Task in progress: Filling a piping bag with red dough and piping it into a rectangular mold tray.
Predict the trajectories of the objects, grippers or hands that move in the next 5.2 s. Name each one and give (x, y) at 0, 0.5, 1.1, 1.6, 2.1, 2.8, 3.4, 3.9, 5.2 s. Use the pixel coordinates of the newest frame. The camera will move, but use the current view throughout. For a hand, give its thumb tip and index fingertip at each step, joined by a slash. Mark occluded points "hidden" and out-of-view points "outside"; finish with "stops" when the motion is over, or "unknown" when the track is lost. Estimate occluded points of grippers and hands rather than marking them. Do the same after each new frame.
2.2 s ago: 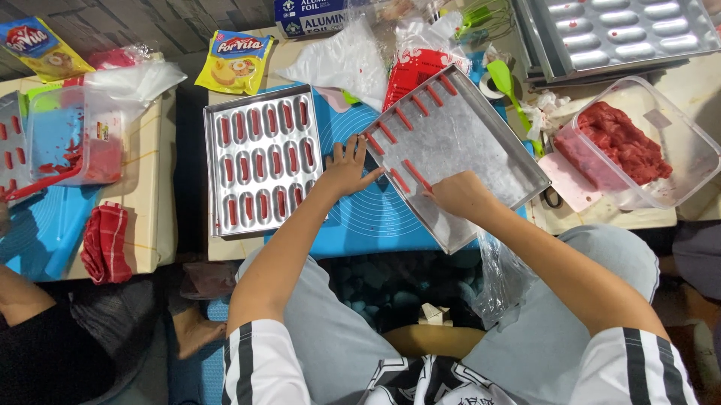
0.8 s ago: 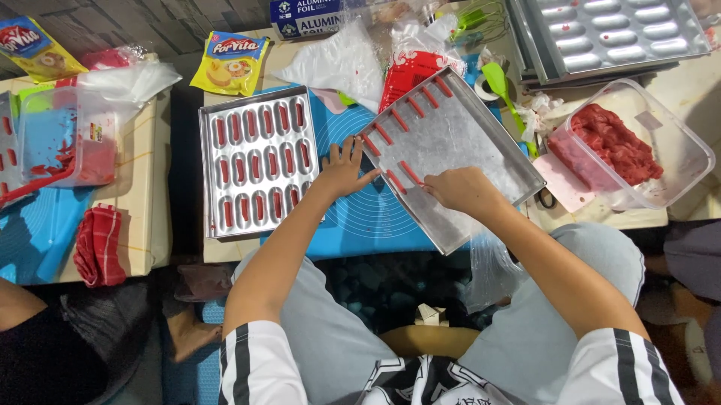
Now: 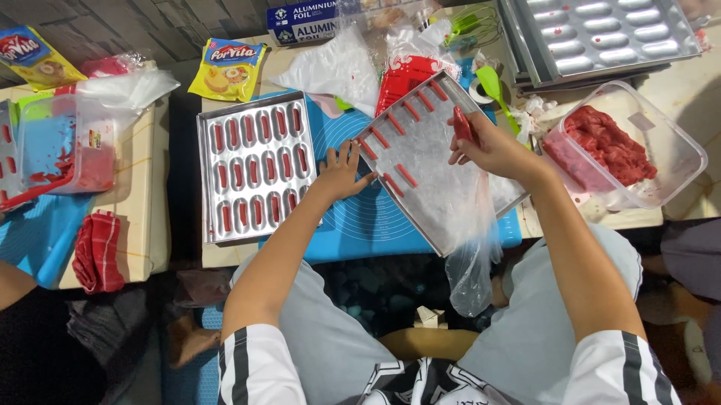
clear plastic piping bag with red dough: (475, 208) (488, 204) (469, 215) (428, 229) (452, 227) (446, 205) (440, 210) (449, 213) (493, 226)
left hand: (375, 172)/(354, 145) (370, 171)/(354, 144) (400, 192)/(390, 181) (421, 225)/(433, 208) (452, 265)/(469, 255) (433, 245)/(425, 255) (435, 252)/(435, 263) (433, 268)/(441, 272) (383, 209)/(385, 193)
right hand: (462, 138)/(457, 119) (469, 134)/(468, 138) (437, 154)/(442, 171) (436, 145)/(423, 154) (456, 141)/(460, 149) (489, 126)/(497, 135) (463, 133)/(470, 144) (471, 131)/(479, 137) (440, 157)/(455, 171)

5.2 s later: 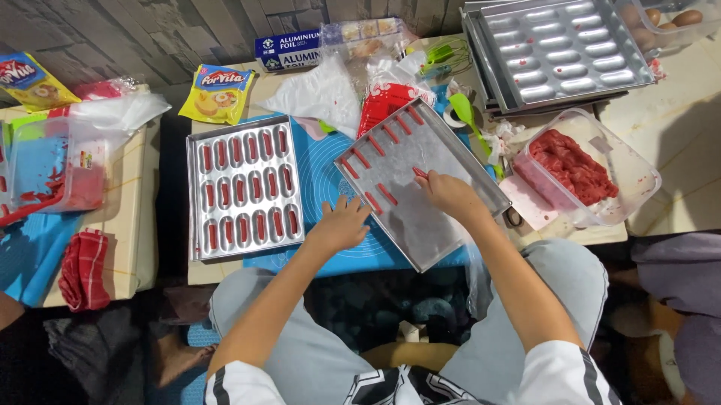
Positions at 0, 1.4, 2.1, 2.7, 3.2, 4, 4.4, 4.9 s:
left hand: (366, 225)/(367, 209) (349, 227)/(361, 193) (369, 212)/(365, 188) (369, 210)/(362, 196) stops
right hand: (418, 175)/(433, 187) (401, 179)/(417, 182) (405, 183)/(417, 182) (406, 184)/(417, 179) (405, 185)/(417, 179) (406, 187)/(419, 186) stops

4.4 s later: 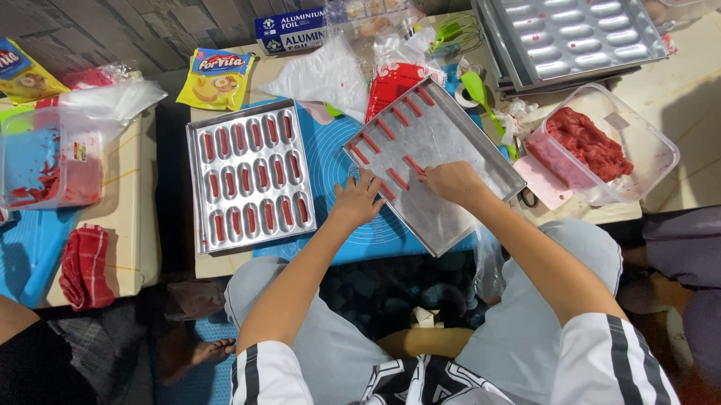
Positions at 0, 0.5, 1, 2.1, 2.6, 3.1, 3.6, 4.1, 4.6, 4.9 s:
clear plastic piping bag with red dough: (481, 227) (482, 227) (481, 227) (482, 225) (483, 223) (500, 212) (503, 204) (492, 215) stops
left hand: (382, 197)/(375, 184) (383, 198)/(375, 184) (382, 198)/(374, 184) (382, 197)/(374, 183) (381, 198)/(374, 182) (381, 198)/(374, 183) (372, 197)/(374, 178) (370, 185)/(378, 171) (495, 287)/(487, 249) (478, 296)/(487, 248)
right hand: (423, 177)/(432, 171) (423, 178)/(431, 172) (424, 180)/(435, 176) (425, 181)/(439, 187) (428, 181)/(442, 190) (457, 156)/(468, 162) (466, 144)/(471, 145) (528, 150)/(527, 140) (552, 206)/(551, 198) (535, 209)/(545, 180)

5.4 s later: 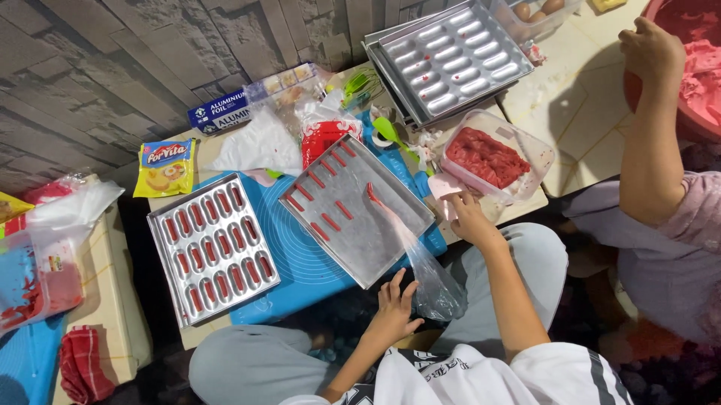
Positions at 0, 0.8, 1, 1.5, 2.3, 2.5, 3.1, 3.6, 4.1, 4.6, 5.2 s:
pink plastic dough scraper: (446, 191) (490, 152) (472, 146) (466, 141) (458, 149) (457, 149) (484, 132) (481, 163) (480, 165) (475, 172) (470, 166)
left hand: (420, 319)/(416, 282) (407, 252)/(406, 227) (431, 227)/(434, 201) (438, 205)/(454, 175) (434, 206)/(457, 186) (432, 204)/(456, 186) (434, 206)/(460, 186) (434, 204)/(458, 185) (427, 196)/(454, 173) (425, 189)/(449, 169) (425, 189)/(447, 172)
right hand: (458, 223)/(446, 198) (506, 134)/(515, 128) (480, 131)/(480, 130) (465, 141)/(471, 144) (469, 155)/(467, 152) (463, 153)/(463, 151) (500, 128)/(498, 117) (498, 167)/(494, 167) (497, 165)/(484, 167) (484, 171)/(477, 175) (481, 168)/(473, 172)

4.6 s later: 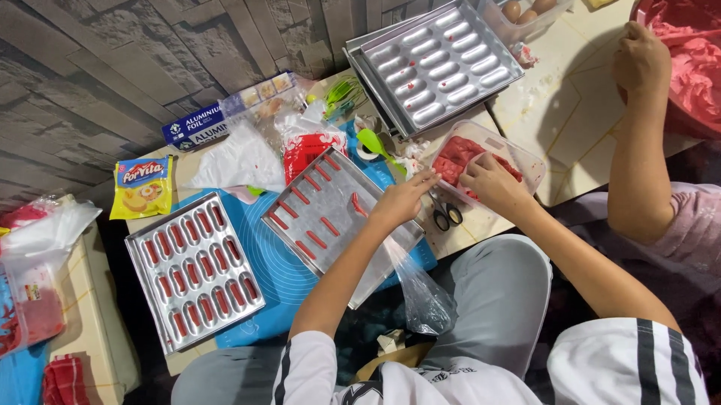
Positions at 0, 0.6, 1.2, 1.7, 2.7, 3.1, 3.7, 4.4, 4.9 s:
pink plastic dough scraper: (466, 180) (462, 173) (464, 158) (466, 152) (456, 152) (455, 152) (455, 159) (454, 162) (453, 175)
right hand: (476, 179)/(468, 183) (474, 174)/(465, 179) (494, 154)/(482, 153) (478, 138)/(478, 132) (457, 142)/(464, 139) (455, 134)/(466, 132) (460, 137)/(469, 137) (458, 143)/(468, 143) (462, 174)/(458, 172)

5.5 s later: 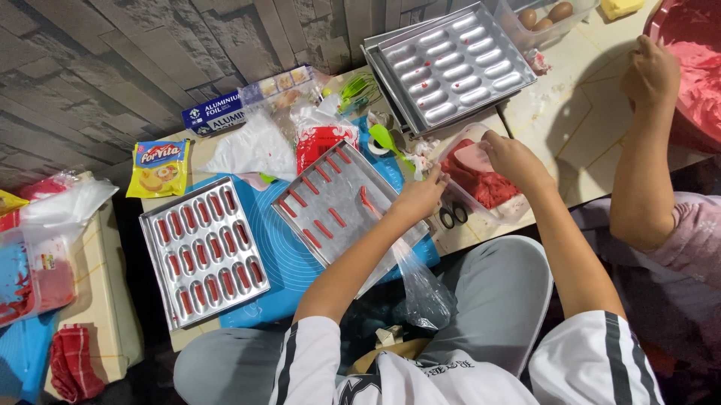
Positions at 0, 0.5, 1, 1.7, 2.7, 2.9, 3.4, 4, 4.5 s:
clear plastic piping bag with red dough: (403, 252) (403, 252) (403, 252) (403, 252) (403, 252) (409, 261) (360, 259) (362, 269) (372, 274)
pink plastic dough scraper: (474, 159) (465, 160) (465, 166) (461, 164) (474, 174) stops
left hand: (431, 201)/(445, 176) (430, 201)/(442, 177) (427, 191)/(437, 181) (427, 193)/(438, 183) (418, 333)/(402, 284) (413, 322)/(417, 306) (367, 298)/(368, 298) (355, 287)/(351, 284) (365, 278)/(370, 277)
right hand: (488, 149)/(488, 142) (463, 140)/(473, 142) (464, 148)/(468, 147) (461, 180)/(464, 148) (447, 240)/(457, 214) (422, 309)/(428, 274) (383, 300)/(375, 287) (379, 305)/(382, 293) (390, 287)/(386, 287)

